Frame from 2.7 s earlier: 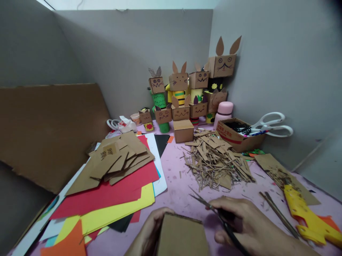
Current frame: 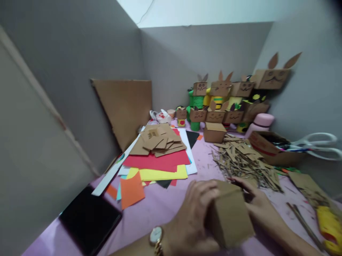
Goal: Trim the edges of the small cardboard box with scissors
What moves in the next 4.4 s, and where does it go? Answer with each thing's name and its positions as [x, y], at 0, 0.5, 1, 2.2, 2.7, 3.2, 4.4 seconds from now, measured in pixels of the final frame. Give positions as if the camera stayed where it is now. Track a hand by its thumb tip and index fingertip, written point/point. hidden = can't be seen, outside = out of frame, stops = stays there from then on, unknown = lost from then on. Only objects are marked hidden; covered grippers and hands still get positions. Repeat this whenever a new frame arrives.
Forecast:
small brown cardboard box: [229, 215] [221, 198] [225, 211] hidden hidden [218, 194] [218, 193]
black-handled scissors: [240, 187] [249, 182] [246, 191] [240, 201] stops
left hand: [232, 249]/[225, 199] [221, 213]/[210, 177] [219, 205]/[220, 195] unknown
right hand: [232, 197]/[229, 180] [238, 183]/[233, 179] [241, 198]/[230, 184] [255, 219]/[231, 197] [251, 217]/[232, 196] [249, 221]/[237, 207] [247, 216]/[234, 199]

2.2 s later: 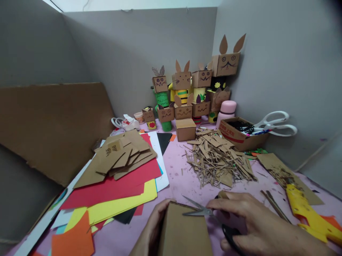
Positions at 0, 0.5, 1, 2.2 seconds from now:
right hand: [235, 239]/[206, 217] [230, 240]/[207, 215] [230, 246]/[215, 228] [226, 239]/[210, 217]

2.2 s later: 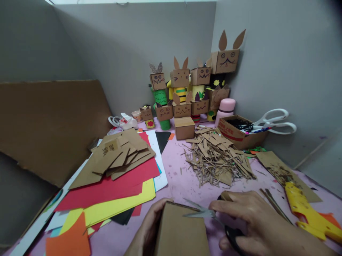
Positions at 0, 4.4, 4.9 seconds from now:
right hand: [225, 239]/[209, 217] [223, 231]/[212, 221] [227, 238]/[224, 235]

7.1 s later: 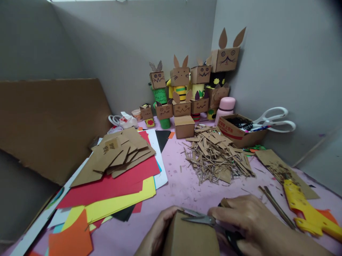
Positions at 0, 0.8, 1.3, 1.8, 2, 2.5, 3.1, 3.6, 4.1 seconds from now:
small brown cardboard box: hidden [172, 229] [156, 205] [152, 211] [146, 218] [141, 233] [145, 203] [148, 198] [149, 193]
black-handled scissors: [218, 225] [214, 207] [224, 200] [213, 200] [210, 200] [208, 198] [223, 194] [221, 190] [241, 170]
right hand: [235, 233]/[222, 234] [211, 210]/[206, 196] [208, 199]/[206, 187] [205, 206]/[202, 195] [206, 207]/[201, 199] [203, 210]/[202, 202] [216, 196]/[207, 186] [225, 187]/[208, 187] [242, 163]/[228, 165]

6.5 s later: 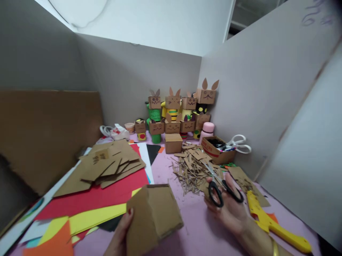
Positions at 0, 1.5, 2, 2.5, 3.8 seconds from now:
small brown cardboard box: [153, 218] [166, 232] hidden hidden [172, 227]
black-handled scissors: [221, 185] [200, 225] [201, 231] [200, 223] [206, 216]
left hand: [138, 206]/[149, 202] outside/[162, 207] unknown
right hand: [225, 175]/[210, 180] [199, 247]/[190, 227] [204, 247]/[197, 235] [195, 244]/[195, 236] [198, 247]/[189, 205]

